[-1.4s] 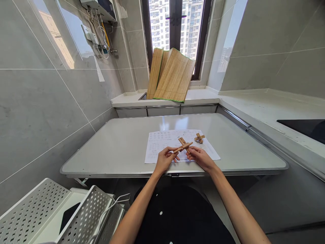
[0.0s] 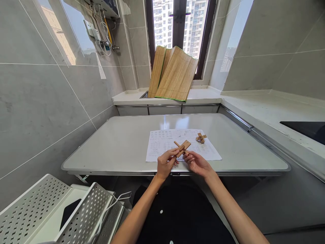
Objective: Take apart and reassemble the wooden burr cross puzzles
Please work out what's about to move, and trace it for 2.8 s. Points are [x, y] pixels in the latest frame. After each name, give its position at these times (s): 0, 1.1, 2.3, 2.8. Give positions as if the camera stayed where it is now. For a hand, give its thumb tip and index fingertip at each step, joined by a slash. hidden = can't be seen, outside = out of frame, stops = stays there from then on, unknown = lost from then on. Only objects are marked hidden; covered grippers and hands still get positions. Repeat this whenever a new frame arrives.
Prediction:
wooden burr cross puzzle: [182, 148] [185, 154] [193, 149] [209, 144]
left hand: [177, 156]/[179, 152] [180, 153]/[181, 157] [177, 149]/[178, 149] [178, 151]/[179, 151]
right hand: [185, 153]/[186, 152] [187, 159]/[188, 164] [195, 152]/[195, 159] [209, 147]/[211, 155]

